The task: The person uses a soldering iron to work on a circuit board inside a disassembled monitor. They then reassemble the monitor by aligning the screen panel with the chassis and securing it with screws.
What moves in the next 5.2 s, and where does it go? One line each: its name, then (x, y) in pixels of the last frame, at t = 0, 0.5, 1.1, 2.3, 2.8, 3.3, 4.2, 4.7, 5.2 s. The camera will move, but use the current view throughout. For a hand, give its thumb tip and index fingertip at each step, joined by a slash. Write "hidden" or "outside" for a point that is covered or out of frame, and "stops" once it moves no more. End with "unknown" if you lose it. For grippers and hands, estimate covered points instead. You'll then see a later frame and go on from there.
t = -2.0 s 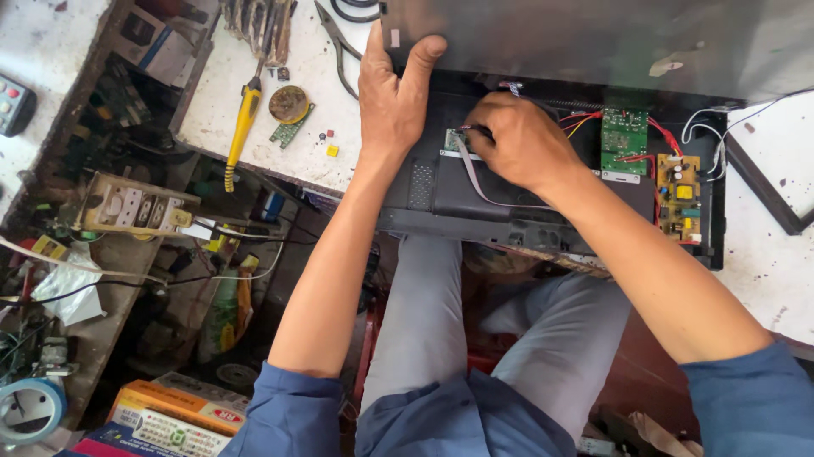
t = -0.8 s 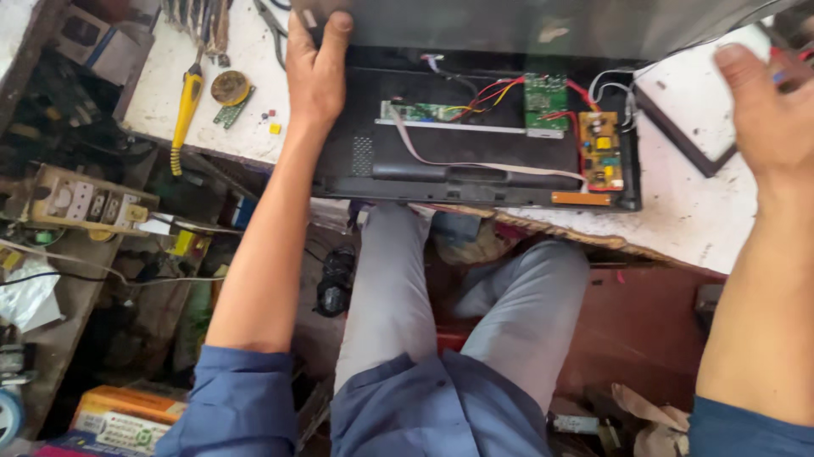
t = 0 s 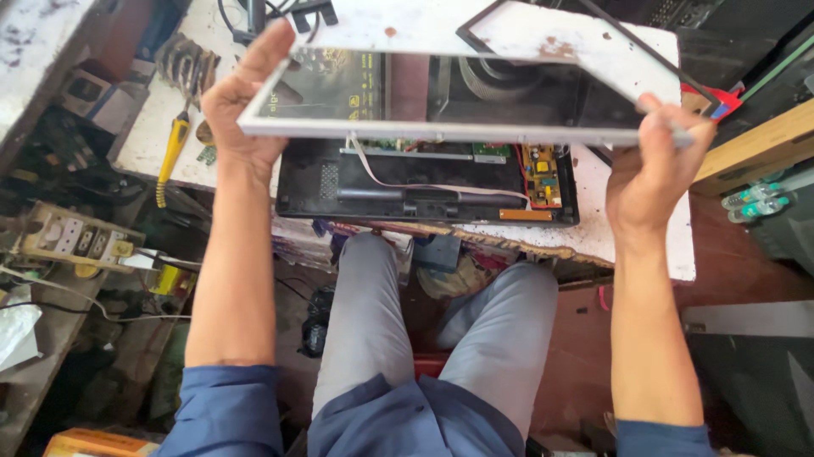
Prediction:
LCD screen panel with silver rim: (458, 95) (430, 109) (471, 40) hidden hidden (486, 47) (462, 34) (462, 42) (457, 57)
left hand: (255, 81)/(282, 30) (293, 81)/(292, 35) (279, 5)/outside unknown
right hand: (659, 121)/(666, 115) (579, 193)/(600, 142) (629, 80)/(661, 77) (502, 113)/(500, 114) (535, 115)/(545, 112) (481, 144)/(474, 132) (455, 129)/(457, 122) (454, 145)/(453, 137) (451, 135)/(456, 132)

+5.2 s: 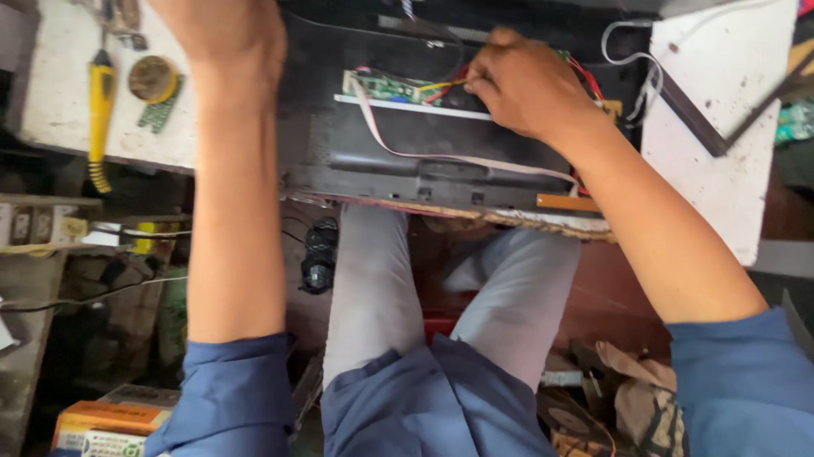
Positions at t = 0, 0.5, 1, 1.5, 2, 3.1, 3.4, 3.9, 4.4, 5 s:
LCD screen panel with silver rim: outside (491, 0) (482, 22) (491, 85) (496, 17) (516, 14) (517, 14) (508, 17) (486, 58) (477, 60)
right hand: (473, 83)/(479, 79) (798, 187)/(788, 181) outside/(700, 100) (702, 142)/(663, 102) (783, 45)/(712, 69) (669, 69)/(680, 52) (622, 67)/(631, 50) (634, 74)/(643, 53) (715, 107)/(677, 91) (678, 120)/(672, 81)

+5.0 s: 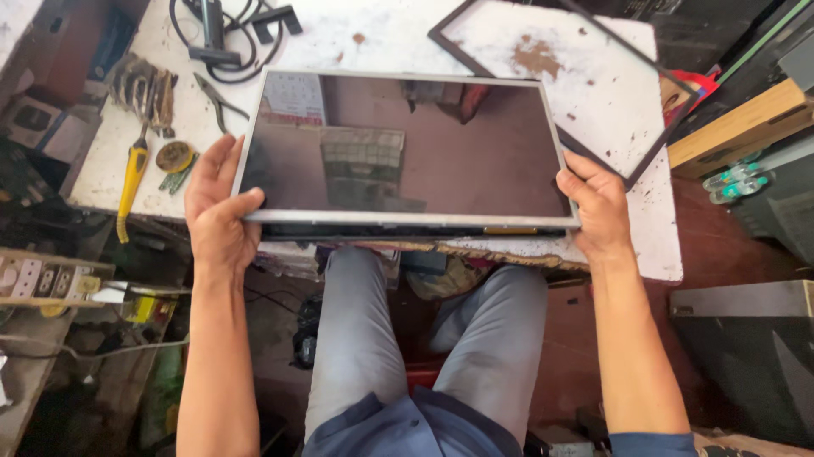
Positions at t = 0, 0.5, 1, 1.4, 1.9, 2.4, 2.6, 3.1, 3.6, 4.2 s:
LCD screen panel with silver rim: (404, 146) (398, 155) (399, 155) (395, 149) (397, 159) (391, 165) (383, 172) (385, 172) (389, 168) (384, 164)
left hand: (255, 201)/(232, 139) (262, 189)/(257, 159) (272, 192)/(259, 157) (267, 194)/(248, 159) (294, 191)/(255, 161) (260, 234)/(241, 214) (255, 247)/(232, 215) (255, 244)/(231, 218) (277, 240)/(231, 211) (269, 235)/(222, 210)
right hand: (560, 176)/(553, 152) (545, 169)/(550, 154) (543, 180)/(549, 157) (546, 172)/(548, 149) (550, 164)/(553, 162) (550, 225)/(542, 192) (541, 227)/(534, 193) (545, 218)/(539, 193) (528, 227)/(533, 200) (524, 220)/(541, 189)

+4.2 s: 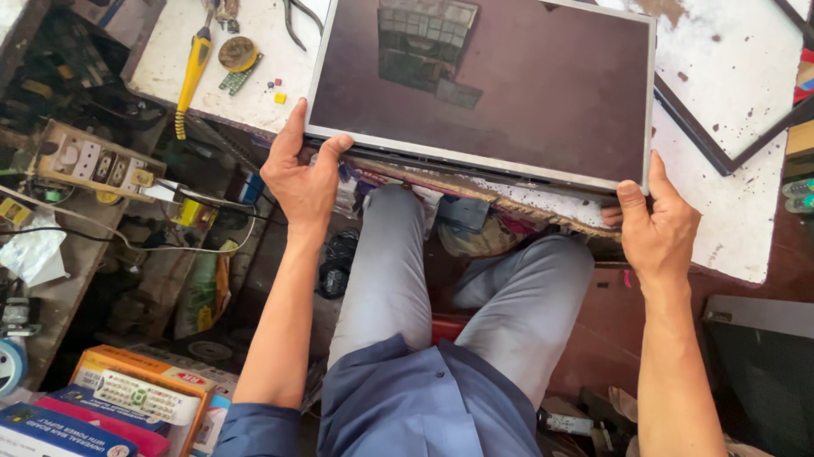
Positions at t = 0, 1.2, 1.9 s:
LCD screen panel with silver rim: (483, 83) (484, 81) (503, 83)
left hand: (344, 137)/(303, 100) (312, 129)/(310, 118) (330, 118)/(329, 108)
right hand: (622, 177)/(647, 148) (633, 167)/(630, 172) (634, 161)/(628, 167)

